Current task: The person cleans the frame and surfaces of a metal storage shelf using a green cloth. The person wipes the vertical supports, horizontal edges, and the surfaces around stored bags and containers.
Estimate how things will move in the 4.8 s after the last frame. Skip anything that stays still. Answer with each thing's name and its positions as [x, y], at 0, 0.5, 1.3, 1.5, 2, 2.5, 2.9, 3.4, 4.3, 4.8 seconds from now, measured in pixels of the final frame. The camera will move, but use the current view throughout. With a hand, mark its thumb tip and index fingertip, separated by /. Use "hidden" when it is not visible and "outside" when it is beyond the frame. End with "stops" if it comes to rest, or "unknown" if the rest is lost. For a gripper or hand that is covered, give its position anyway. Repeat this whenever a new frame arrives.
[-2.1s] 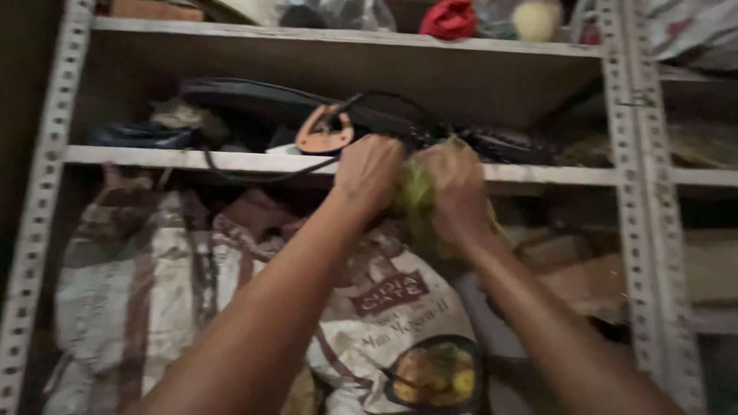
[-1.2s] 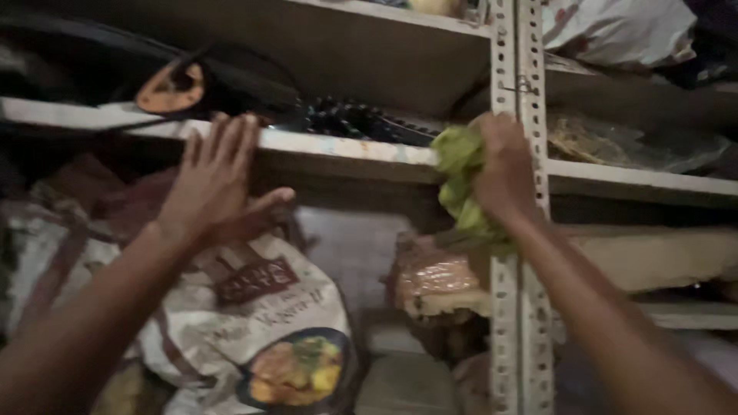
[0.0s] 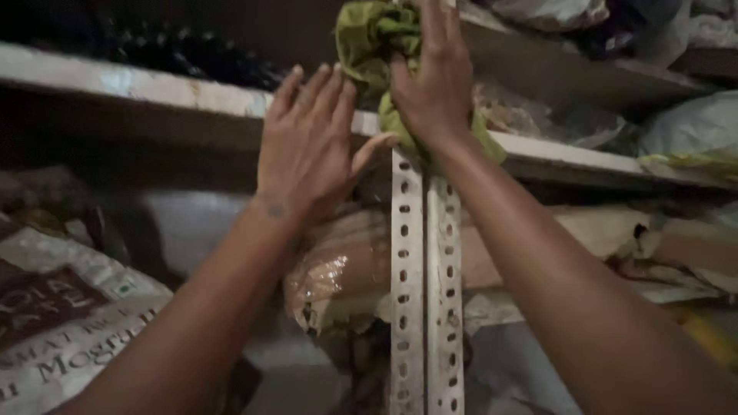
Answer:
green cloth: [386, 63] [375, 223] [604, 170] [530, 148] [534, 169] [355, 88] [387, 122] [370, 46] [381, 128] [356, 238]
left hand: [398, 140]/[346, 75] [384, 139]/[362, 61] [490, 157]/[465, 80] [464, 165]/[457, 93] [456, 158]/[446, 82] [404, 160]/[368, 118] [337, 177]/[291, 57] [322, 154]/[300, 89] [333, 152]/[304, 88] unknown
right hand: [401, 55]/outside [367, 246]/[376, 187] [591, 179]/[607, 126] [518, 176]/[543, 115] [505, 189]/[530, 131] [355, 113]/[375, 43] [348, 138]/[413, 71] [369, 73]/[405, 1] [352, 144]/[387, 85] [378, 238]/[363, 201]

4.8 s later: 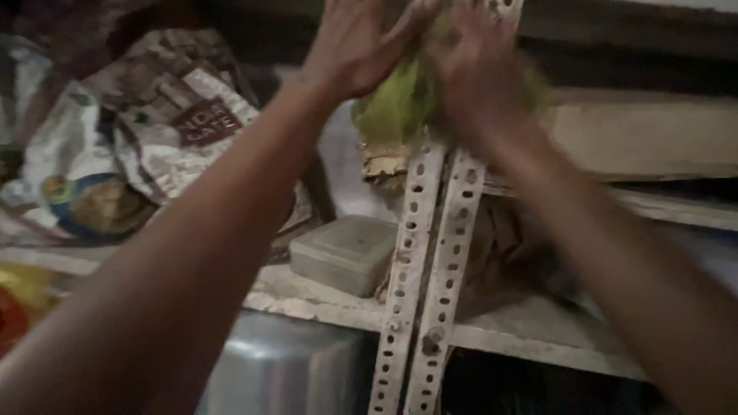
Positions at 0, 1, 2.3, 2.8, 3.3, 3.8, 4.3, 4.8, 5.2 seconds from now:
green cloth: [415, 98] [409, 240] [268, 288] [250, 292] [263, 296] [111, 280] [226, 293] [263, 314] [238, 306]
right hand: [438, 101]/[424, 60] [388, 237]/[399, 208] [281, 314]/[276, 258] [257, 308]/[265, 267] [270, 306]/[267, 253] [119, 291]/[135, 246] [221, 301]/[240, 270] [250, 310]/[274, 274] [245, 310]/[252, 267]

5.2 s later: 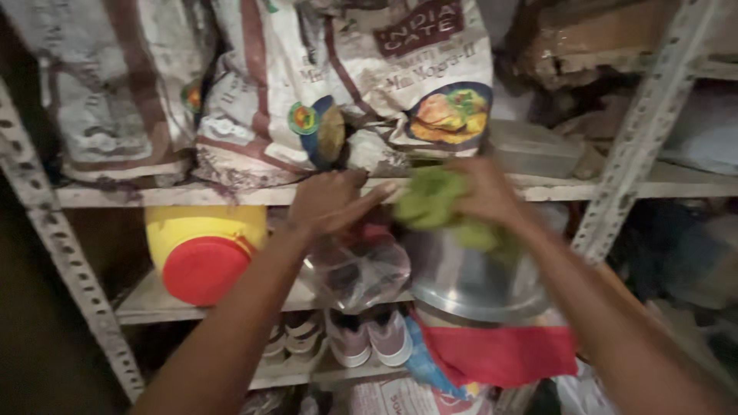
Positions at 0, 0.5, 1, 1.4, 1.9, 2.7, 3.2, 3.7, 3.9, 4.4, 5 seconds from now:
green cloth: [444, 204] [386, 203] [487, 194] [441, 192] [369, 188] [424, 192] [411, 174] [388, 156] [436, 156] [398, 160] [409, 156]
left hand: [390, 192]/[359, 193] [390, 193]/[361, 187] [393, 190]/[360, 195] [372, 203]/[349, 189] [362, 241]/[354, 196] [362, 241]/[348, 163] [347, 199]/[343, 130] [327, 201]/[286, 125] [327, 211]/[287, 128] [322, 209]/[288, 132] [324, 209]/[292, 135]
right hand: [455, 206]/[449, 168] [406, 216]/[399, 180] [480, 199]/[487, 175] [453, 197]/[446, 171] [372, 205]/[374, 171] [438, 201]/[433, 166] [433, 163]/[426, 142] [391, 185]/[400, 139] [439, 175]/[441, 142] [403, 166]/[407, 133] [409, 169]/[410, 135]

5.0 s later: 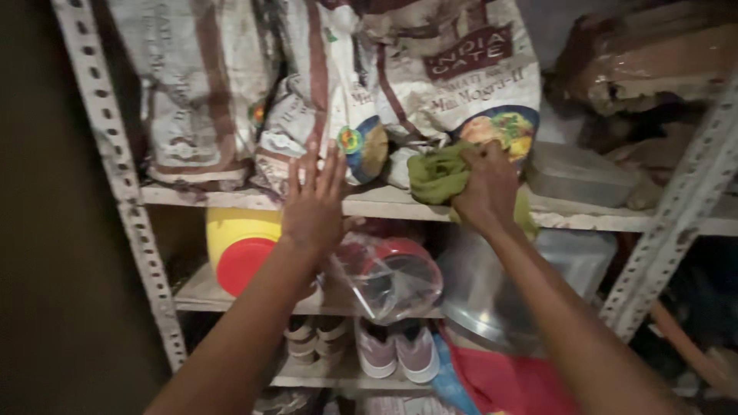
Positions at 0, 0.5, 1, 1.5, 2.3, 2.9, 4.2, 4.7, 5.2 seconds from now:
green cloth: [450, 176] [466, 201] [470, 206] [446, 198] [488, 128] [443, 154] outside outside [712, 79]
left hand: [364, 222]/[340, 151] [365, 224]/[338, 153] [367, 229]/[339, 157] [394, 181]/[363, 139] [457, 134]/[437, 104] [422, 227]/[397, 171] outside outside outside
right hand: [449, 188]/[452, 156] [467, 198]/[466, 167] [488, 214]/[483, 180] [450, 180]/[446, 157] [479, 124]/[522, 79] [461, 183]/[445, 142] outside outside [729, 53]/[730, 22]

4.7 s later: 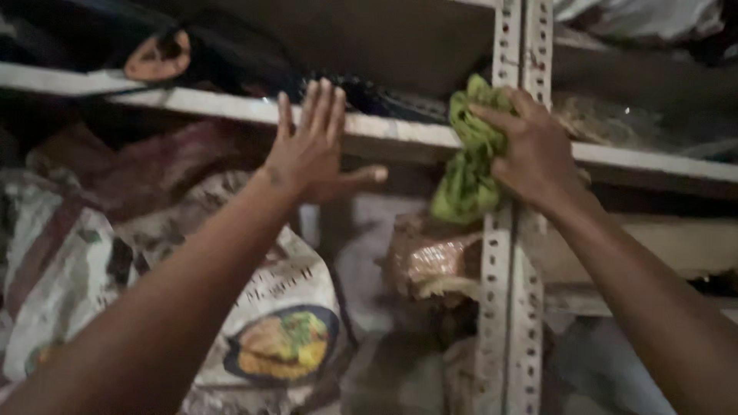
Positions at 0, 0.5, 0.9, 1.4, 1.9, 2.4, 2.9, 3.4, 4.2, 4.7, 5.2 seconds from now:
green cloth: [475, 150] [471, 289] [469, 160] [463, 151] [459, 147] [376, 149] [462, 197] [523, 183] [632, 175] [605, 177] [717, 204]
left hand: [388, 179]/[345, 92] [440, 171]/[386, 101] [414, 194]/[390, 107] [400, 208]/[390, 109] [380, 170]/[386, 102] [327, 190]/[311, 98] [365, 166]/[319, 96] [554, 174]/[498, 109] [542, 197]/[533, 134] [618, 182]/[591, 126] [653, 205]/[613, 134]
right hand: [506, 158]/[474, 104] [479, 265]/[464, 240] [482, 185]/[467, 139] [475, 161]/[471, 118] [474, 164]/[458, 114] [399, 164]/[367, 127] [486, 220]/[462, 173] [551, 195]/[530, 161] [649, 191]/[647, 153] [644, 197]/[630, 154] [729, 216]/[731, 176]

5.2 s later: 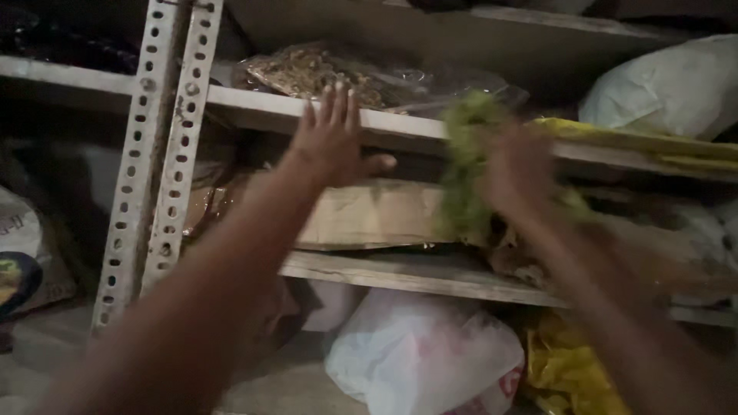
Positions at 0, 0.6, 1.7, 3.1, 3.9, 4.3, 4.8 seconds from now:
green cloth: [473, 167] [371, 168] [451, 270] outside outside outside outside
left hand: [385, 162]/[345, 85] [362, 176]/[354, 93] [358, 267]/[325, 208] [253, 349]/[254, 325] outside/[334, 404] outside/[365, 406] outside/[474, 408]
right hand: [485, 180]/[484, 137] [414, 176]/[396, 132] [453, 279]/[458, 246] outside/[252, 386] outside outside/[482, 413] outside

